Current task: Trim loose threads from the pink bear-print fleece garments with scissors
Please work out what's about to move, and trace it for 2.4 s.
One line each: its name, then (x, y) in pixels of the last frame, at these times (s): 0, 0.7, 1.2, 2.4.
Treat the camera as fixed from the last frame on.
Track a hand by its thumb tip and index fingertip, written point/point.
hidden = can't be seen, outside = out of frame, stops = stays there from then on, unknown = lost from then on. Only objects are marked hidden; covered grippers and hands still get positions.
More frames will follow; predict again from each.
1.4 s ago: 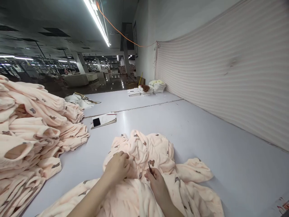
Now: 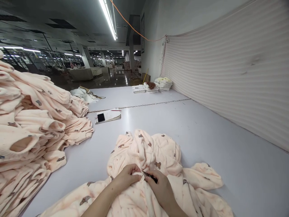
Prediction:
black thread snips: (150, 177) (173, 178) (188, 180) (167, 160)
pink bear-print fleece top: (144, 178) (153, 166) (162, 165) (161, 164)
left hand: (140, 177)/(140, 175) (144, 144)/(145, 137) (159, 146)/(160, 148) (160, 157)/(159, 156)
right hand: (149, 177)/(145, 175) (166, 176)/(164, 178) (178, 169)/(177, 168) (165, 159)/(162, 159)

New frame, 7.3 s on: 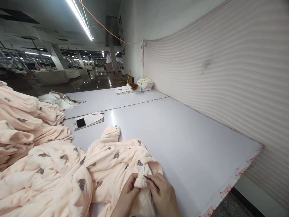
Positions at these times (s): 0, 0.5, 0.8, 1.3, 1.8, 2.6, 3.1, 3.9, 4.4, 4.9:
black thread snips: (151, 181) (152, 179) (148, 187) (150, 188) (158, 175) (139, 189) (144, 181) (149, 171) (137, 180) (137, 179)
pink bear-print fleece pants: (122, 172) (121, 172) (120, 173) (120, 173) (122, 171) (118, 176) (119, 175) (118, 173) (115, 175) (115, 174)
left hand: (143, 184)/(143, 178) (136, 178)/(142, 183) (137, 181)/(142, 181) (138, 190)/(138, 189) (117, 176)/(121, 172) (124, 186)/(128, 177) (103, 185)/(96, 170) (123, 177)/(129, 178) (121, 179)/(127, 178) (120, 179)/(127, 180)
right hand: (150, 183)/(146, 178) (151, 180)/(150, 178) (147, 189)/(144, 184) (149, 187)/(146, 183) (153, 174)/(153, 169) (137, 192)/(134, 183) unknown

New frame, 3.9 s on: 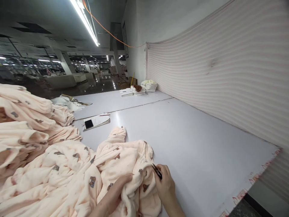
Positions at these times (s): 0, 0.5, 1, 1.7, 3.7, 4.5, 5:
black thread snips: (157, 171) (146, 179) (146, 178) (145, 187) (142, 201) (151, 180) (151, 174)
pink bear-print fleece pants: (126, 172) (124, 173) (124, 173) (123, 176) (122, 180) (119, 170) (119, 169)
left hand: (132, 176)/(138, 177) (130, 177)/(136, 176) (129, 178)/(136, 179) (120, 186)/(115, 189) (117, 188)/(110, 177) (141, 190)/(145, 182) (138, 190)/(139, 183)
right hand: (156, 172)/(155, 169) (144, 179)/(140, 175) (144, 178)/(140, 175) (142, 190)/(140, 184) (140, 199)/(138, 198) (147, 179)/(147, 181) (145, 176)/(144, 172)

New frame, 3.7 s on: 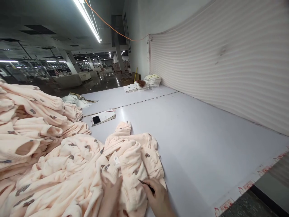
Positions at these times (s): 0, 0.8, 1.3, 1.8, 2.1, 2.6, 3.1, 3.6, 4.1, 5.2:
black thread snips: (148, 186) (156, 169) (155, 164) (151, 170) (148, 174) (142, 175) (143, 176) (155, 168) (142, 173) (147, 167)
pink bear-print fleece pants: (129, 169) (126, 160) (125, 159) (126, 159) (125, 160) (124, 161) (124, 159) (126, 159) stops
left hand: (124, 175)/(118, 166) (146, 178)/(150, 171) (144, 177)/(145, 172) unknown
right hand: (146, 185)/(144, 184) (152, 169)/(152, 171) (150, 165)/(149, 162) (146, 173)/(146, 164) (145, 175)/(142, 170) (140, 175)/(136, 170) (140, 176)/(137, 169) (151, 169)/(148, 164) (142, 175)/(139, 169) (145, 167)/(143, 164)

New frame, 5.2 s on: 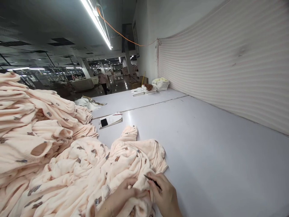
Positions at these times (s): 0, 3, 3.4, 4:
black thread snips: (154, 181) (167, 152) (167, 166) (163, 168)
pink bear-print fleece pants: (132, 170) (136, 166) (134, 165) (134, 165)
right hand: (152, 182)/(149, 178) (165, 150)/(165, 152) (160, 167)/(161, 164) (162, 168)/(159, 165)

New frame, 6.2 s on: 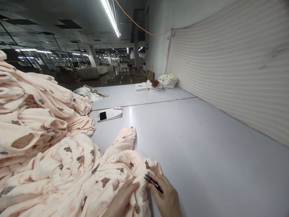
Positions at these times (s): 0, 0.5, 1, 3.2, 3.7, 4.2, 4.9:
black thread snips: (154, 184) (149, 180) (144, 177) (165, 142) (156, 139) (153, 144) (146, 154)
pink bear-print fleece pants: (121, 178) (123, 172) (117, 171) (140, 156) (138, 152) (137, 157) (135, 160)
left hand: (141, 183)/(143, 180) (126, 169)/(129, 168) (134, 170)/(135, 166) (132, 153)/(134, 152) (142, 159)/(146, 160) (140, 151)/(138, 146) (131, 158)/(131, 147)

